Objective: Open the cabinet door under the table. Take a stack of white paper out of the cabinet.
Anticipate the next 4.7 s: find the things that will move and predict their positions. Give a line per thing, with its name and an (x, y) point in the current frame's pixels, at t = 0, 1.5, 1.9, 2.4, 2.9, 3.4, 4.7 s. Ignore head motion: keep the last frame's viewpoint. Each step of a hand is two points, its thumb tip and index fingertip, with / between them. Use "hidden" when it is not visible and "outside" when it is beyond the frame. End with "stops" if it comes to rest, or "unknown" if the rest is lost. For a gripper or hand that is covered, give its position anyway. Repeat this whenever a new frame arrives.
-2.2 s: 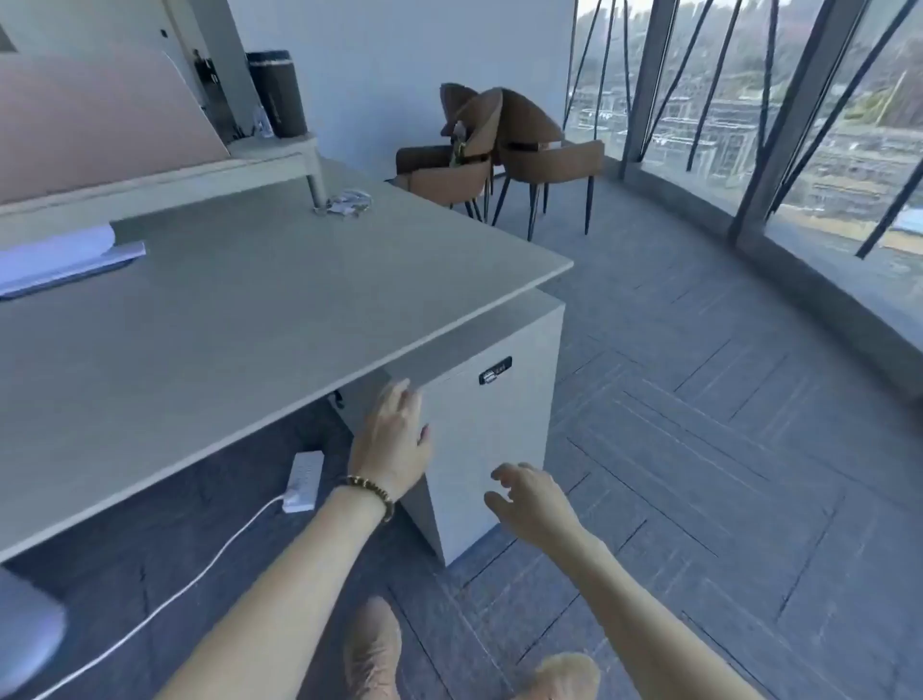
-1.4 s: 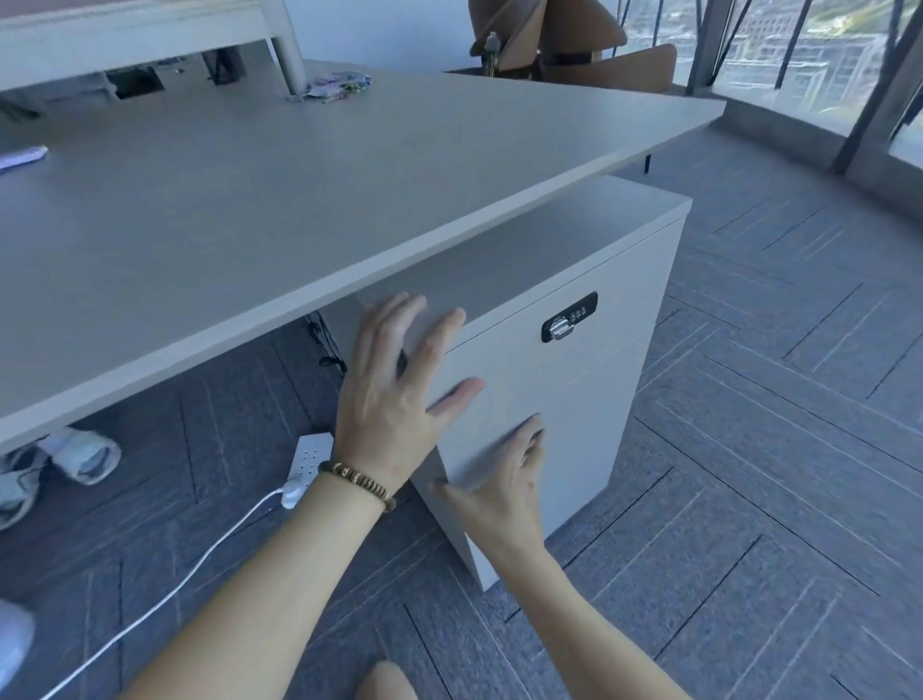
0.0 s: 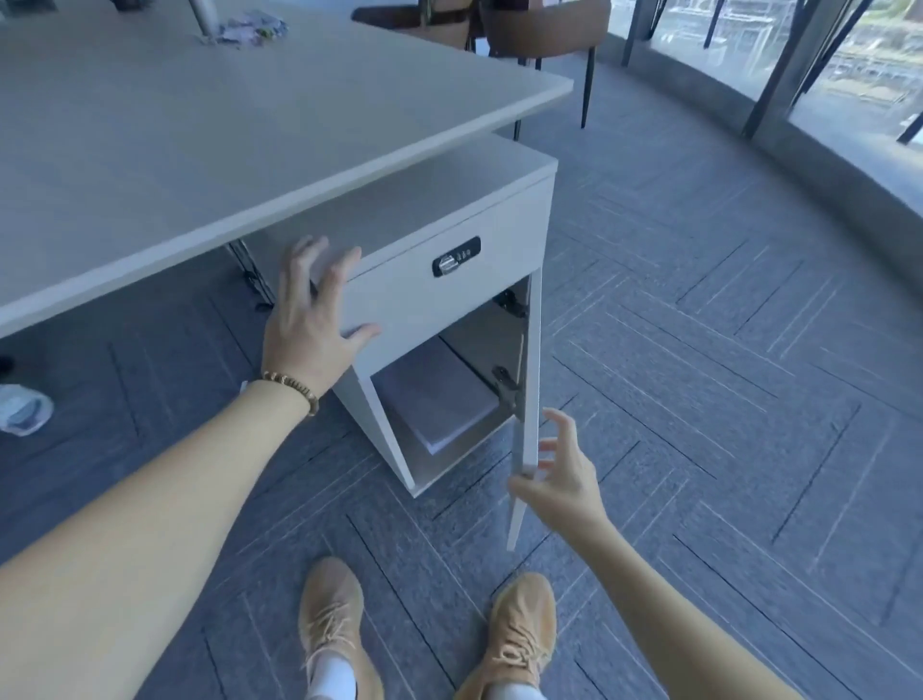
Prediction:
light gray cabinet door: (528, 404) (612, 393) (607, 386) stops
stack of white paper: (436, 390) (436, 390) (436, 390) (436, 390) (443, 394) (435, 395) (482, 442)
left hand: (378, 330)/(351, 255) (409, 364)/(380, 295) (482, 455)/(461, 430) (463, 443)/(449, 445) (443, 433)/(420, 442) (429, 432)/(419, 440) (462, 457)/(446, 478)
right hand: (513, 484)/(535, 418) (701, 418)/(749, 381) (645, 440)/(661, 398) (506, 426)/(514, 406) (477, 419)/(489, 408) (482, 407)/(495, 403) (510, 449)/(506, 450)

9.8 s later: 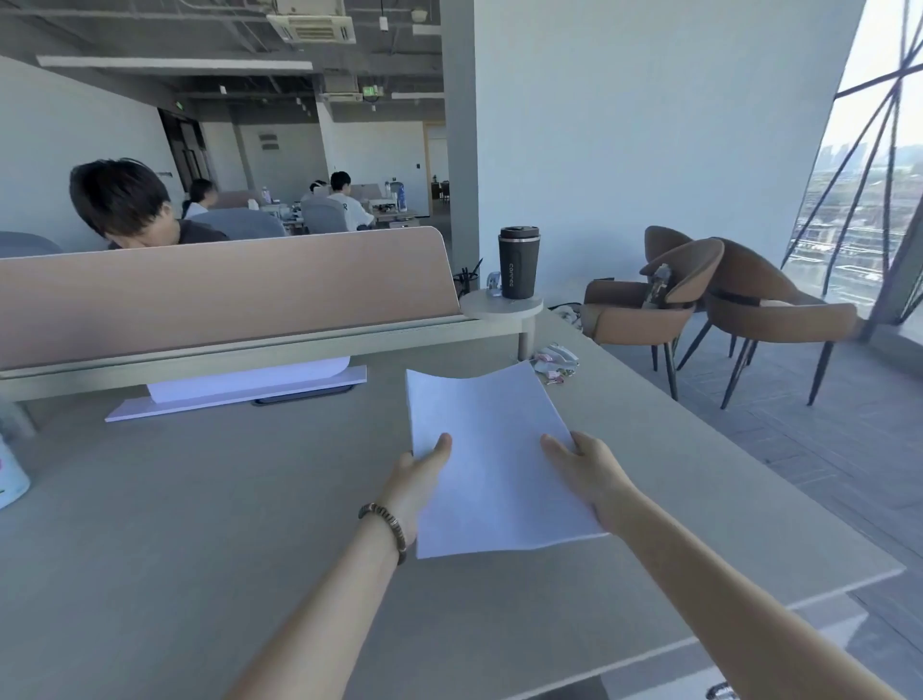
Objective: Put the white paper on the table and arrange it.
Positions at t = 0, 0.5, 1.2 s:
stack of white paper: (490, 462) (577, 442) (589, 422)
left hand: (449, 434)/(436, 455) (517, 443)/(519, 449) (543, 418)/(533, 407)
right hand: (546, 440)/(541, 455) (611, 417)/(619, 437) (640, 403)/(644, 414)

